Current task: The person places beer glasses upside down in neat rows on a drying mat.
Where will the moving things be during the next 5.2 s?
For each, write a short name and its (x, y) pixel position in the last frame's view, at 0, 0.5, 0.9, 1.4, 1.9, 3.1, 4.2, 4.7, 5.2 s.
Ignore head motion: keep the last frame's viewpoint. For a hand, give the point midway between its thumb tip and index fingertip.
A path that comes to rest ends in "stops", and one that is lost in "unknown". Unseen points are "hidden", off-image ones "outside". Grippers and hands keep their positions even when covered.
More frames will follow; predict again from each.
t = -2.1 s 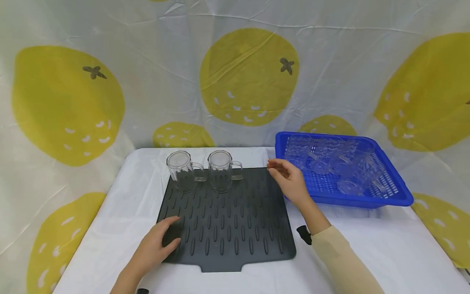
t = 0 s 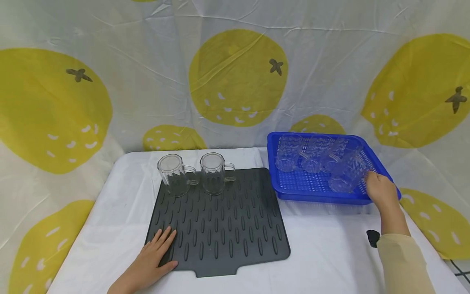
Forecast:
clear glass beer mug: (348, 171) (351, 171) (353, 170) (355, 170) (356, 163) (331, 160) (293, 162) (278, 164) (264, 167)

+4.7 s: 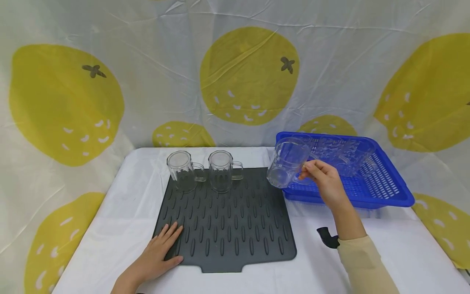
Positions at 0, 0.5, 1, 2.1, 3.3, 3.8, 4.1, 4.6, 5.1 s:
clear glass beer mug: (287, 163) (273, 166) (264, 169) (253, 174) (250, 188) (246, 196) (246, 198) stops
right hand: (311, 168) (296, 170) (286, 173) (276, 179) (271, 195) (269, 205) (268, 210) (272, 204) (275, 183)

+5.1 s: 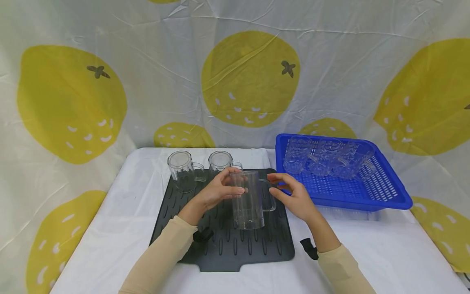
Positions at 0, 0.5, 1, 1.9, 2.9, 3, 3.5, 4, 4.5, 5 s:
clear glass beer mug: (248, 200) (248, 200) (250, 198) (252, 185) (254, 179) stops
left hand: (248, 181) (249, 185) (251, 186) (257, 177) (259, 170) (259, 170) (258, 169) (234, 176) (206, 209) (185, 228)
right hand: (274, 184) (275, 183) (274, 186) (275, 176) (276, 172) (276, 172) (276, 171) (278, 170) (287, 170) (299, 168)

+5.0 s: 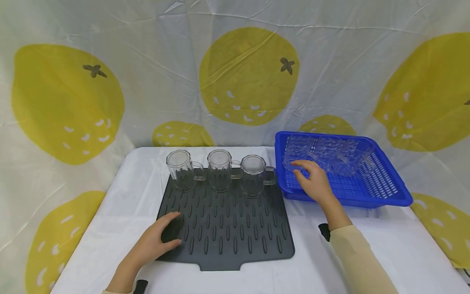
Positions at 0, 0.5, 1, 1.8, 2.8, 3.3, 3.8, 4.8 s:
left hand: (185, 228) (185, 236) (184, 239) unknown
right hand: (298, 167) (310, 158) (320, 151) (317, 154) (314, 157) (320, 154) (322, 151) (322, 149)

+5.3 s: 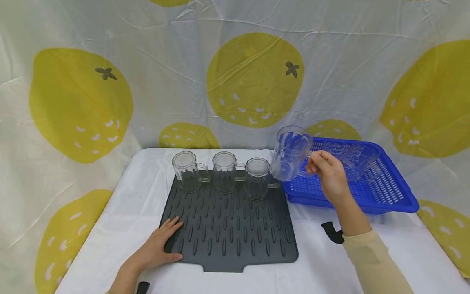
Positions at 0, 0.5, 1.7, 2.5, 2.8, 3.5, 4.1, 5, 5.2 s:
clear glass beer mug: (289, 154) (271, 162) (231, 177) (222, 187) (219, 190) (214, 196) (207, 209) (209, 222) (210, 223)
right hand: (318, 160) (301, 167) (259, 180) (247, 190) (244, 192) (239, 197) (233, 212) (230, 220) (233, 211)

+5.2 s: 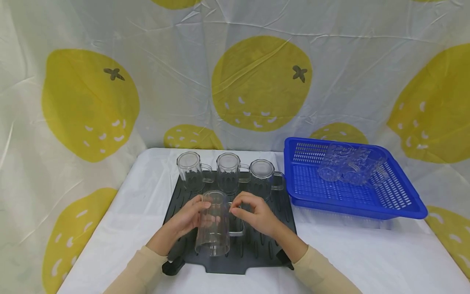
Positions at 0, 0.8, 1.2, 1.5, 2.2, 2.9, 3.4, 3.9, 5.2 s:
clear glass beer mug: (213, 224) (206, 219) (199, 217) (194, 212) (187, 208) stops
left hand: (215, 205) (206, 204) (201, 201) (196, 200) (190, 198) (188, 200) (186, 205) (181, 227) (184, 240)
right hand: (236, 212) (233, 201) (226, 204) (220, 203) (212, 204) (210, 204) (214, 204) (236, 199) (325, 165)

